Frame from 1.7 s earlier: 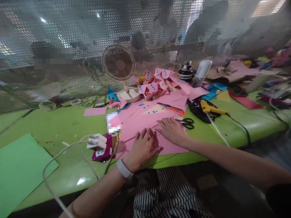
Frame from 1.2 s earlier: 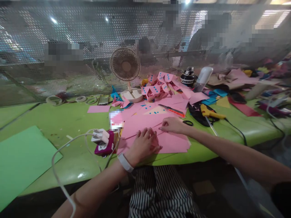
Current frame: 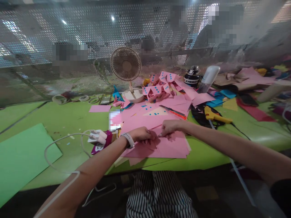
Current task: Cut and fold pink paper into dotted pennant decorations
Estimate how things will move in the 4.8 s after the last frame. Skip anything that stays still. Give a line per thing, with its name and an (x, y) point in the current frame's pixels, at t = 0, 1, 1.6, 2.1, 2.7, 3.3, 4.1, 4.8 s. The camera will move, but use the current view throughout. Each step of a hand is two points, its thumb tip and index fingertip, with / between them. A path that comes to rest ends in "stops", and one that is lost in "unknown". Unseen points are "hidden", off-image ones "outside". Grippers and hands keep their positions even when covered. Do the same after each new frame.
folded pink paper piece: (156, 134) (150, 142) (148, 141) (148, 141) (148, 141) (149, 141) (148, 140) (147, 139)
left hand: (156, 139)/(150, 143) (145, 147)/(146, 134) (145, 148)/(147, 135) (146, 148)/(146, 133) (146, 147)/(147, 133) (146, 149)/(147, 133) (147, 153)/(147, 134) (147, 152)/(147, 132)
right hand: (159, 139)/(166, 137) (158, 148)/(168, 148) (153, 140)/(153, 141) (160, 142)/(153, 133) (158, 149)/(152, 137) (154, 144)/(154, 123) (157, 143)/(151, 127) (149, 136)/(153, 137)

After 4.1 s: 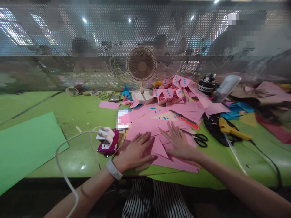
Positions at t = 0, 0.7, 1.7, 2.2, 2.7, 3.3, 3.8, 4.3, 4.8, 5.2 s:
left hand: (155, 159)/(156, 138) (155, 158)/(156, 136) (156, 158)/(159, 138) (158, 161)/(160, 143) (158, 161)/(160, 142) (158, 160)/(161, 141) (158, 161)/(160, 143) (160, 164)/(159, 142) (159, 164)/(160, 144) (154, 167)/(157, 147)
right hand: (165, 149)/(160, 132) (158, 141)/(161, 142) (159, 137)/(162, 140) (167, 134)/(164, 133) (168, 145)/(162, 138) (168, 145)/(162, 138) (168, 145)/(162, 138) (162, 143)/(168, 145) (163, 145)/(166, 145) (164, 145)/(166, 146)

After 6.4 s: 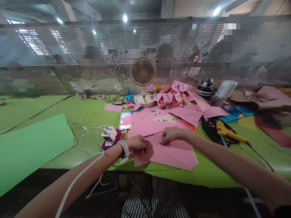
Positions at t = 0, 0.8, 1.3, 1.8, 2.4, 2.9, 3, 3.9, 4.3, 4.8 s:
left hand: (155, 148)/(145, 153) (154, 140)/(158, 135) (155, 144)/(158, 139) (155, 143)/(159, 135) (159, 152)/(159, 135) (159, 151)/(159, 135) (160, 151)/(160, 135) (156, 146)/(160, 137) (156, 145)/(161, 136) (158, 149)/(163, 140)
right hand: (163, 144)/(165, 146) (166, 143)/(161, 141) (168, 140)/(165, 140) (167, 140)/(165, 140) (166, 141)/(163, 139) (167, 139)/(163, 136) (166, 139)/(163, 137) (163, 133)/(164, 136) (164, 132)/(164, 133) (164, 132)/(164, 132)

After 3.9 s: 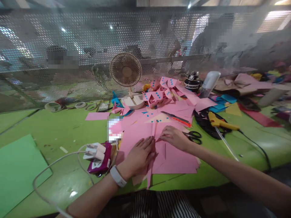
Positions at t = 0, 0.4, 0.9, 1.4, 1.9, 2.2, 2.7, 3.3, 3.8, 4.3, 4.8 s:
left hand: (155, 154)/(158, 142) (155, 153)/(158, 141) (158, 157)/(161, 146) (165, 163)/(160, 142) (166, 162)/(161, 141) (166, 161)/(161, 142) (166, 161)/(160, 143) (166, 159)/(162, 141) (166, 157)/(162, 141) (165, 158)/(162, 142) (164, 151)/(162, 144)
right hand: (160, 137)/(161, 140) (161, 135)/(160, 137) (161, 135)/(161, 136) (162, 135)/(162, 136) (162, 135)/(164, 136) (163, 135)/(164, 136) (163, 135)/(164, 136) (163, 135)/(162, 132) (161, 137)/(160, 131) stops

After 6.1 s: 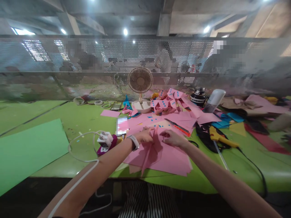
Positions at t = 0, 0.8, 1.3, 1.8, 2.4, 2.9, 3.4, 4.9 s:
folded pink paper piece: (153, 146) (153, 146) (154, 147) (154, 149) (155, 151) (156, 151) stops
left hand: (154, 144)/(154, 129) (155, 142)/(155, 132) (152, 142)/(154, 133) (153, 147)/(158, 139) (152, 147)/(154, 139) (156, 152)/(154, 151) (154, 153)/(155, 151) (157, 151)/(159, 147)
right hand: (163, 141)/(160, 136) (163, 141)/(160, 136) (164, 139)/(164, 139) (159, 150)/(164, 146) (163, 145)/(160, 142) (162, 147)/(163, 144) (163, 147)/(161, 144) (164, 148)/(161, 148)

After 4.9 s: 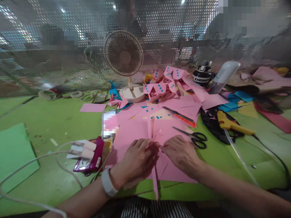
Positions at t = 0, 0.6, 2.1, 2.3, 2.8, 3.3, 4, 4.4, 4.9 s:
folded pink paper piece: (158, 155) (158, 156) (158, 155) (158, 155) (155, 155) (156, 153) (156, 153) (155, 153) (154, 150)
left hand: (156, 156)/(158, 149) (157, 157)/(159, 148) (156, 157)/(159, 149) (156, 158)/(159, 150) (157, 147)/(158, 141) (160, 146)/(149, 118) (153, 143)/(155, 120) (149, 128)/(148, 116) (144, 130)/(146, 123)
right hand: (165, 150)/(161, 149) (167, 160)/(162, 153) (166, 152)/(173, 159) (167, 150)/(173, 157) (163, 150)/(170, 156) (164, 150)/(169, 155) (164, 151)/(170, 156) (162, 149)/(168, 154) (162, 153)/(165, 149)

